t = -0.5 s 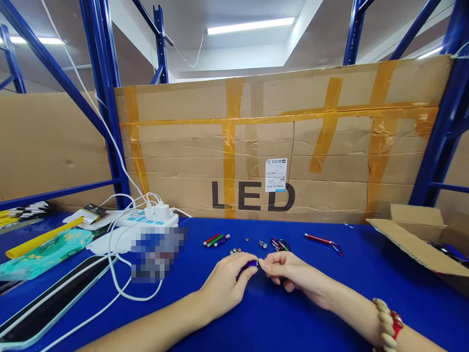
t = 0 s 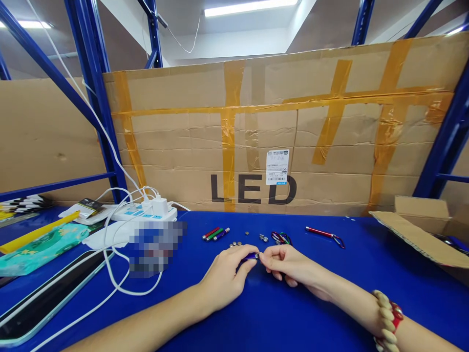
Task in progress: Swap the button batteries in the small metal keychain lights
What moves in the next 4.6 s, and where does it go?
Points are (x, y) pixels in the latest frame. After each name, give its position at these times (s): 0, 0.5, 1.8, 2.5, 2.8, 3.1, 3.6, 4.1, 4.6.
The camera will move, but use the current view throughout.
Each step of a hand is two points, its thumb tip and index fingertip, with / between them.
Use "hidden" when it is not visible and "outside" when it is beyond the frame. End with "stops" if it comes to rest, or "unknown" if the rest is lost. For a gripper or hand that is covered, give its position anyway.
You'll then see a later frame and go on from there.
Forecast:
purple metal keychain light: (250, 257) (254, 269) (247, 252) (252, 261) (253, 265) (253, 265) (253, 267) (251, 261) (253, 265)
small silver end cap: (259, 255) (261, 269) (254, 251) (259, 259) (260, 263) (260, 264) (260, 266) (258, 259) (260, 265)
left hand: (254, 259)/(263, 257) (256, 272)/(259, 275) (250, 254)/(256, 252) (254, 264)/(259, 262) (255, 269)/(259, 270) (255, 269)/(261, 268) (256, 273)/(264, 269) (256, 263)/(261, 270) (259, 269)/(264, 276)
right hand: (254, 258)/(267, 271) (257, 272)/(268, 283) (255, 254)/(256, 253) (257, 259)/(262, 262) (258, 263)/(261, 266) (259, 266)/(263, 270) (257, 268)/(265, 273) (255, 258)/(262, 266) (257, 267)/(261, 266)

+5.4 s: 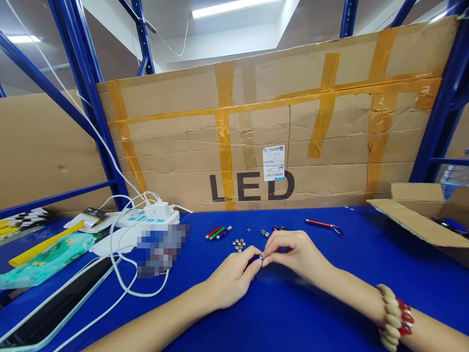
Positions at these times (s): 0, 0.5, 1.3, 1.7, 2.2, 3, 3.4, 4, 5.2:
purple metal keychain light: (255, 259) (257, 259) (256, 258) (248, 249) (233, 238) (234, 240) stops
small silver end cap: (262, 256) (263, 257) (262, 256) (254, 244) (235, 229) stops
purple carabiner clip: (279, 231) (279, 231) (279, 231) (279, 231) (279, 231) (286, 236) (284, 238) (278, 234) (252, 251)
left hand: (262, 260)/(264, 268) (260, 261)/(261, 274) (259, 259)/(264, 266) (253, 249)/(254, 259) (240, 237)/(240, 243) (243, 241)/(241, 244) (243, 241)/(241, 244) (244, 242)/(242, 244) (249, 238)/(244, 247)
right hand: (259, 259)/(264, 263) (264, 255)/(267, 259) (257, 263)/(271, 266) (262, 242)/(260, 242) (286, 232)/(281, 232) (288, 237)/(286, 238) (290, 228)/(281, 229) (278, 234)/(271, 235) (260, 251)/(251, 248)

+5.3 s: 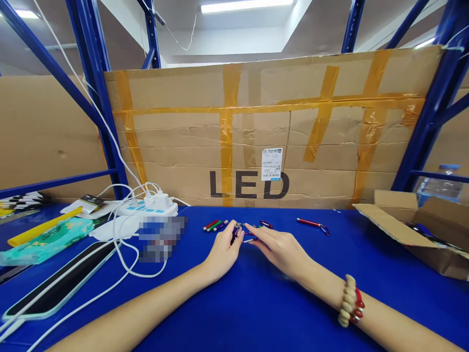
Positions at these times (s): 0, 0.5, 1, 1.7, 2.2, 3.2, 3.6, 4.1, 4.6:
purple metal keychain light: (234, 234) (238, 238) (241, 239) (247, 241) (246, 240) (244, 240) (290, 220) (304, 226) (302, 225)
small silver end cap: (237, 226) (242, 230) (244, 233) (252, 237) (251, 234) (251, 238) hidden hidden hidden
purple carabiner clip: (250, 236) (252, 247) (256, 249) (260, 231) (258, 232) (260, 237) hidden hidden hidden
left hand: (246, 231)/(240, 239) (247, 236)/(241, 243) (250, 237)/(243, 246) (253, 242)/(252, 245) (252, 239)/(252, 243) (245, 244)/(245, 236) (240, 243)/(244, 236) (239, 245)/(245, 240) (239, 244)/(245, 240)
right hand: (255, 242)/(246, 234) (250, 250)/(247, 248) (252, 249)/(254, 257) (259, 232)/(254, 234) (257, 234)/(250, 234) (256, 235)/(249, 234) (296, 216)/(297, 220) (319, 226)/(313, 227) (312, 226)/(306, 229)

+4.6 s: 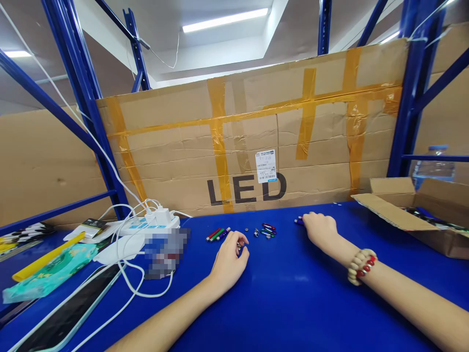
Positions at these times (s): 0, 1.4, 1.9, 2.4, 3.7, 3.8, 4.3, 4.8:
purple metal keychain light: (223, 234) hidden (241, 249) (239, 229) (239, 223) (239, 224) (239, 225) (236, 226)
left hand: (242, 250)/(248, 245) (227, 243)/(234, 240) (242, 248)/(247, 248) (237, 233)/(234, 230) (238, 233)/(239, 224) (238, 232)/(240, 225) (237, 231)/(239, 227) (233, 226)/(236, 232)
right hand: (312, 222)/(307, 226) (272, 235)/(263, 238) (257, 255)/(244, 253) (254, 260)/(241, 256) (260, 249)/(258, 251) (261, 248)/(257, 250) (260, 248)/(256, 249) (264, 247)/(262, 247)

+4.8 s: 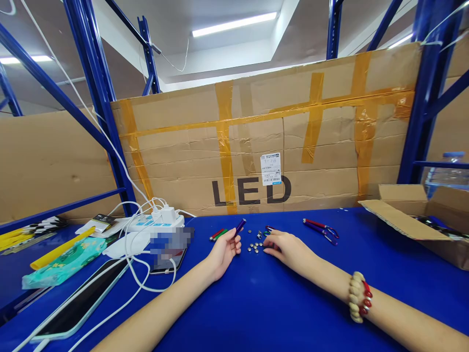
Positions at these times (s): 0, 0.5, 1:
purple metal keychain light: (240, 227) (237, 235) (248, 240)
silver button battery: (264, 247) (266, 248) (255, 234)
left hand: (236, 227)/(239, 233) (237, 227)/(236, 241) (251, 229)/(247, 249)
right hand: (267, 249)/(264, 249) (268, 251)/(267, 250) (257, 234)/(253, 238)

